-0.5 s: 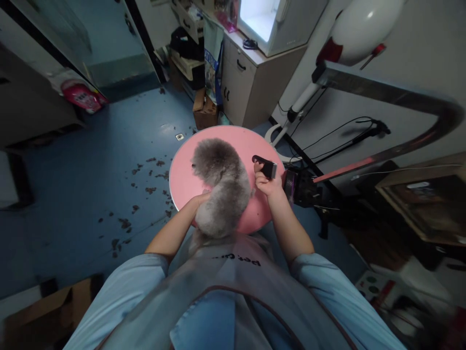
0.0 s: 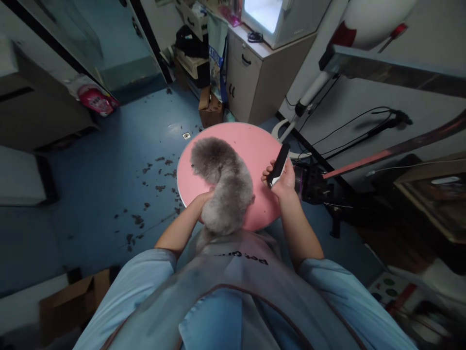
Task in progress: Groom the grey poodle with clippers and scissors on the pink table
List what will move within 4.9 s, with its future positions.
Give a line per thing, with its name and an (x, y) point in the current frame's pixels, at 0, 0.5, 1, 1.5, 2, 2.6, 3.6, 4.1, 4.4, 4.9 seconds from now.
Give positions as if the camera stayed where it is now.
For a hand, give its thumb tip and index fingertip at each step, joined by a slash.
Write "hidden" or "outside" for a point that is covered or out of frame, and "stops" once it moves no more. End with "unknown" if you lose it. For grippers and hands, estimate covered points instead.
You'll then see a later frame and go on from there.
black and white hair clipper: (278, 165) (244, 189) (232, 212) (262, 203) (216, 269) outside hidden hidden hidden outside
right hand: (286, 156)/(273, 162) (244, 199)/(238, 190) (235, 222)/(235, 214) (266, 196)/(252, 202) (216, 272)/(227, 259) outside outside outside outside outside

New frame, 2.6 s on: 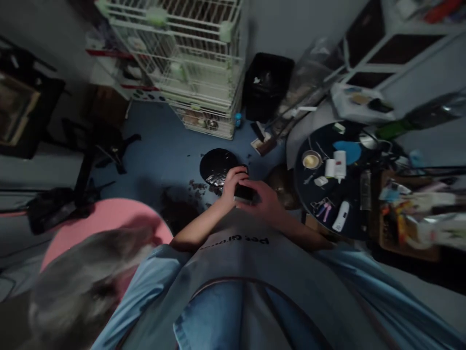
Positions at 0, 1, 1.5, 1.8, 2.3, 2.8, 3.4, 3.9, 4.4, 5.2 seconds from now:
black and white hair clipper: (245, 193) hidden hidden hidden (271, 203) (228, 230) (161, 241) (144, 220) (144, 216) (119, 236)
right hand: (235, 204)/(238, 183) (349, 219)/(348, 220) (359, 228)/(359, 228) (382, 226)/(378, 226) (324, 225)/(319, 226) (236, 222)/(229, 225) (163, 230)/(150, 242) (146, 208)/(129, 223) (140, 201)/(123, 216) (118, 222)/(96, 238)

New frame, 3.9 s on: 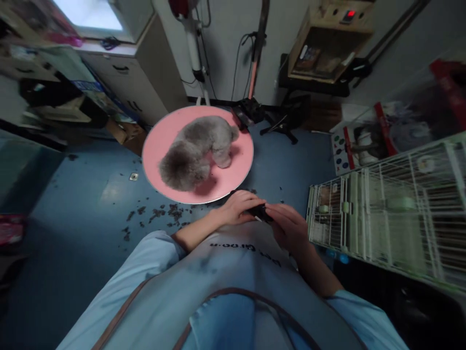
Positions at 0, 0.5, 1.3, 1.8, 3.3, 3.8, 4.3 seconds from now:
black and white hair clipper: (256, 211) (254, 202) (237, 182) (225, 168) (228, 138) (221, 104) (232, 131)
left hand: (258, 219)/(265, 201) (261, 210)/(264, 194) (249, 191)/(250, 176) (233, 175)/(236, 163) (226, 127)/(219, 133) (207, 152)/(205, 156) unknown
right hand: (271, 218)/(262, 212) (270, 203)/(260, 193) (251, 183)/(241, 171) (241, 164)/(230, 161) (246, 142)/(234, 138) (213, 92)/(213, 106) (222, 120)/(226, 132)

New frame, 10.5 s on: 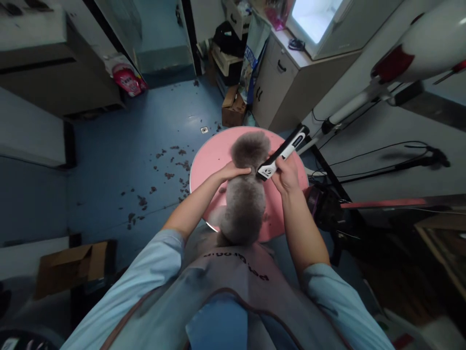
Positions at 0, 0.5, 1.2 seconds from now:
black and white hair clipper: (282, 153) (258, 160) (255, 154)
left hand: (252, 169)/(252, 158) (248, 157)/(246, 150) (250, 156)/(247, 148)
right hand: (275, 156)/(279, 152) (254, 168)/(255, 162) (250, 163)/(252, 154)

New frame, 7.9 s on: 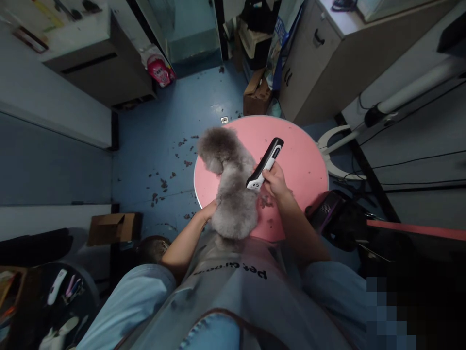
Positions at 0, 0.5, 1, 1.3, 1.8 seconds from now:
black and white hair clipper: (265, 164) (259, 149) (270, 167) (257, 179) (244, 169)
right hand: (262, 171)/(262, 162) (255, 151)/(260, 148) (258, 179)/(262, 168) (244, 193)/(252, 182) (233, 176)/(244, 166)

